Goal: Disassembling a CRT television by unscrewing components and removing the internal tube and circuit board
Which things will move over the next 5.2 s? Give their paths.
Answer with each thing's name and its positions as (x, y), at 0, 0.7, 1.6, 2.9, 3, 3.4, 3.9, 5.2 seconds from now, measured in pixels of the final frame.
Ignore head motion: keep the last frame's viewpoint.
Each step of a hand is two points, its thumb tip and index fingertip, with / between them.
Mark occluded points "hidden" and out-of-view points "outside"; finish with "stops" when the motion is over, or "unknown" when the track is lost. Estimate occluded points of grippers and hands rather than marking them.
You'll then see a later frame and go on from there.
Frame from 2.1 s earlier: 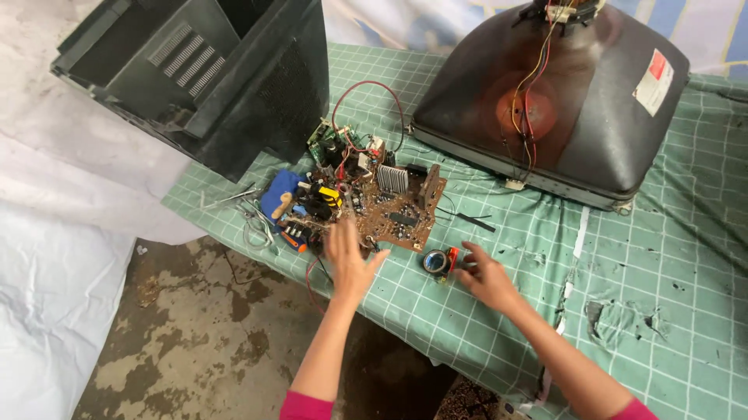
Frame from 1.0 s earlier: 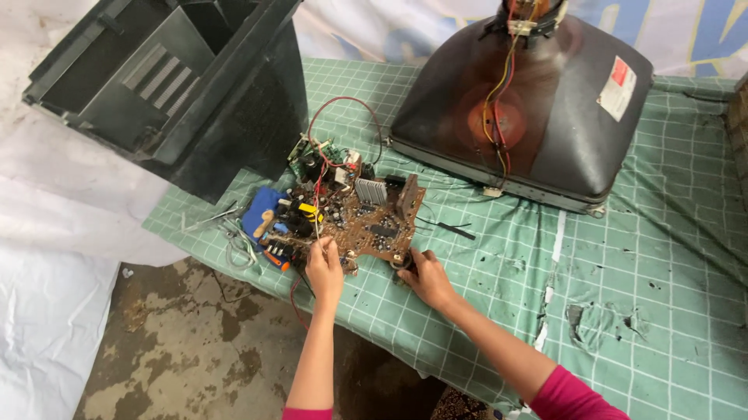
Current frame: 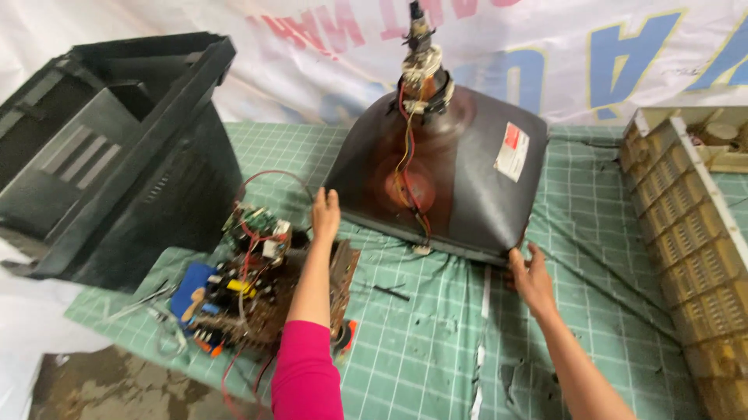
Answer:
CRT picture tube: (438, 163) (436, 164) (446, 162) (451, 165) (451, 165) (453, 166) (452, 161) (458, 166)
left hand: (332, 189)/(324, 187) (321, 176)/(323, 189) (341, 208)/(341, 227) (342, 275)/(332, 259) (342, 277)/(333, 260) (341, 279)/(332, 264) (340, 280)/(331, 265) (334, 281)/(326, 264)
right hand: (509, 249)/(526, 245) (514, 257)/(523, 246) (560, 231)/(561, 230) (337, 238)/(338, 237) (337, 238)/(337, 237) (345, 244)/(349, 243) (355, 258)/(358, 256) (362, 278)/(365, 275)

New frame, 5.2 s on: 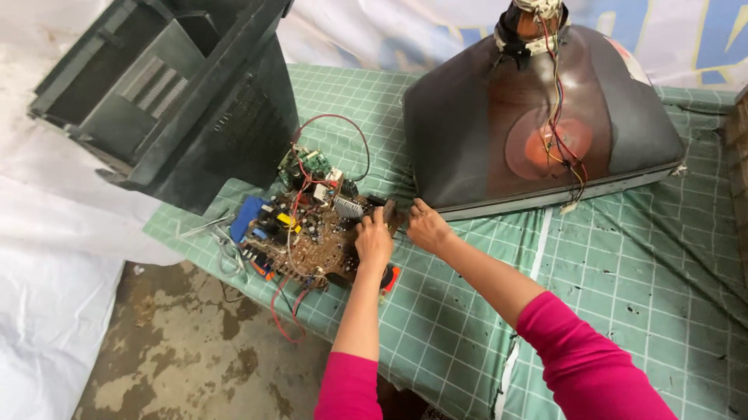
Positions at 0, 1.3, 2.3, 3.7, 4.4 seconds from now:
CRT picture tube: (538, 117) (536, 130) (528, 137) (524, 128) (524, 126)
left hand: (386, 227)/(380, 210) (392, 149)/(395, 153) (392, 150)/(393, 161) (399, 154)/(396, 173) (407, 162)/(395, 182)
right hand: (414, 228)/(416, 225) (517, 282)/(518, 276) (529, 268)/(521, 285) (575, 257)/(562, 267) (587, 252)/(577, 264)

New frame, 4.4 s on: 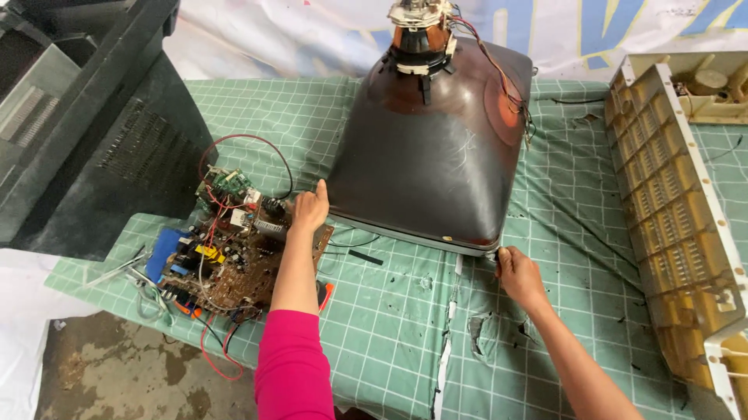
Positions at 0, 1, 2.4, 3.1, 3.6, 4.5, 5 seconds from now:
CRT picture tube: (430, 134) (438, 145) (436, 156) (437, 165) (440, 166) (448, 155) (448, 155)
left hand: (322, 181)/(316, 202) (359, 237)/(351, 251) (370, 266)/(380, 281) (387, 287)/(394, 297) (457, 303)/(465, 316) (319, 257)/(305, 251) (299, 248)/(287, 238)
right hand: (502, 249)/(496, 261) (560, 218)/(556, 241) (567, 206)/(570, 206) (569, 201)/(557, 209) (572, 167)/(567, 176) (543, 247)/(552, 233) (542, 267)/(552, 251)

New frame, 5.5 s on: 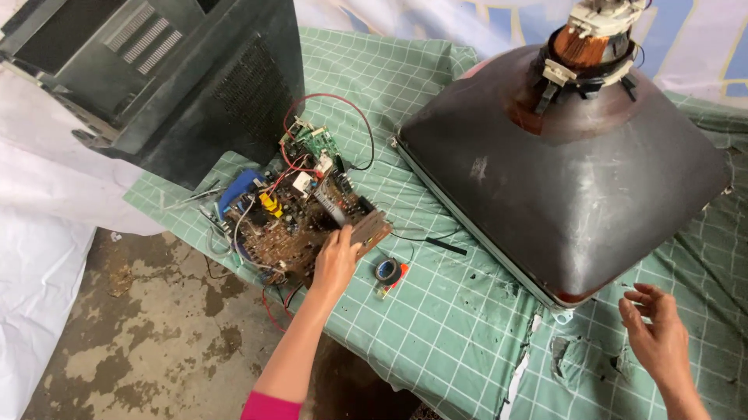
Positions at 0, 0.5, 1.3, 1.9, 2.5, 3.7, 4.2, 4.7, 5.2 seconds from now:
CRT picture tube: (567, 157) (567, 157) (567, 157) (567, 157) (556, 166) (558, 170) (553, 167) stops
left hand: (359, 244)/(350, 228) (377, 253)/(370, 228) (419, 271)/(420, 248) (453, 259)/(434, 231) (399, 135)/(400, 135) (393, 139)/(394, 146) (381, 166)/(387, 167) (382, 191)/(381, 198) (385, 227)/(373, 212)
right hand: (625, 303)/(638, 288) (610, 323)/(619, 306) (629, 393)/(633, 376) outside/(635, 411) (593, 360)/(583, 347) (580, 326)/(569, 343) (611, 331)/(592, 340) (650, 308)/(641, 310) (631, 304)/(636, 301)

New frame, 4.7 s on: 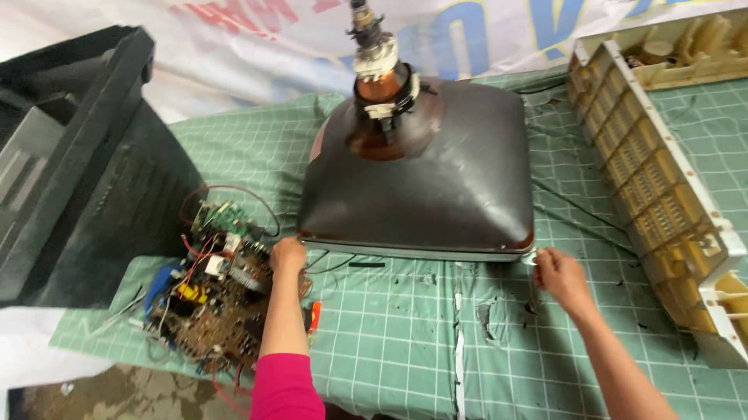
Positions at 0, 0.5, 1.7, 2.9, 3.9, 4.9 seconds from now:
CRT picture tube: (418, 163) (412, 165) (434, 159) (425, 193) (418, 188) (443, 196)
left hand: (295, 239)/(299, 245) (295, 272)/(281, 263) (304, 280)/(287, 271) (298, 247)/(296, 239) (300, 235)/(309, 251) (456, 341)/(411, 323)
right hand: (535, 251)/(534, 255) (510, 255)/(511, 251) (302, 258)/(308, 257) (477, 345)/(481, 343) (489, 309)/(490, 328) (586, 221)/(589, 214)

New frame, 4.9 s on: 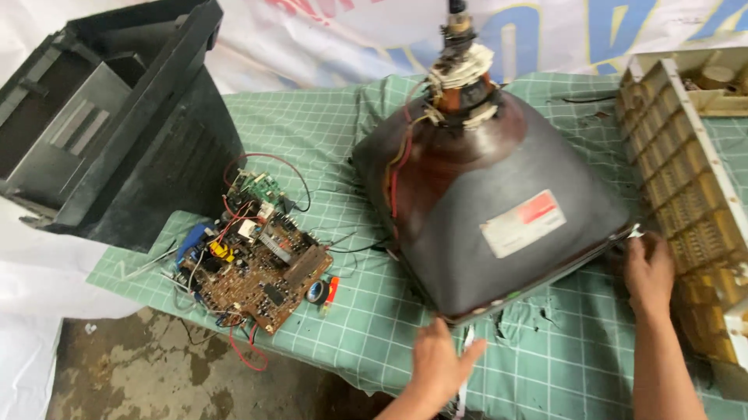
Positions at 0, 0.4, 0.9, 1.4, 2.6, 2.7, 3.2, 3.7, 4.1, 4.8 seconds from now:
CRT picture tube: (489, 192) (478, 194) (470, 200) (472, 202) (463, 184) (462, 183) (472, 178) (477, 176) stops
left hand: (484, 338)/(437, 315) (457, 332)/(453, 319) (331, 178)/(335, 179) (338, 169)/(344, 179) (319, 222)/(321, 231) (321, 222)/(320, 230) (325, 234)/(323, 238) (346, 274)/(343, 280) (382, 311)/(378, 312) (391, 320)/(397, 325)
right hand: (637, 239)/(641, 233) (496, 311)/(499, 298) (467, 346)/(460, 334) (457, 326)/(457, 322) (536, 324)/(527, 315) (538, 323)/(528, 314) (560, 311)/(550, 293) (614, 258)/(610, 235) (601, 236)/(618, 195) (418, 328)/(413, 322)

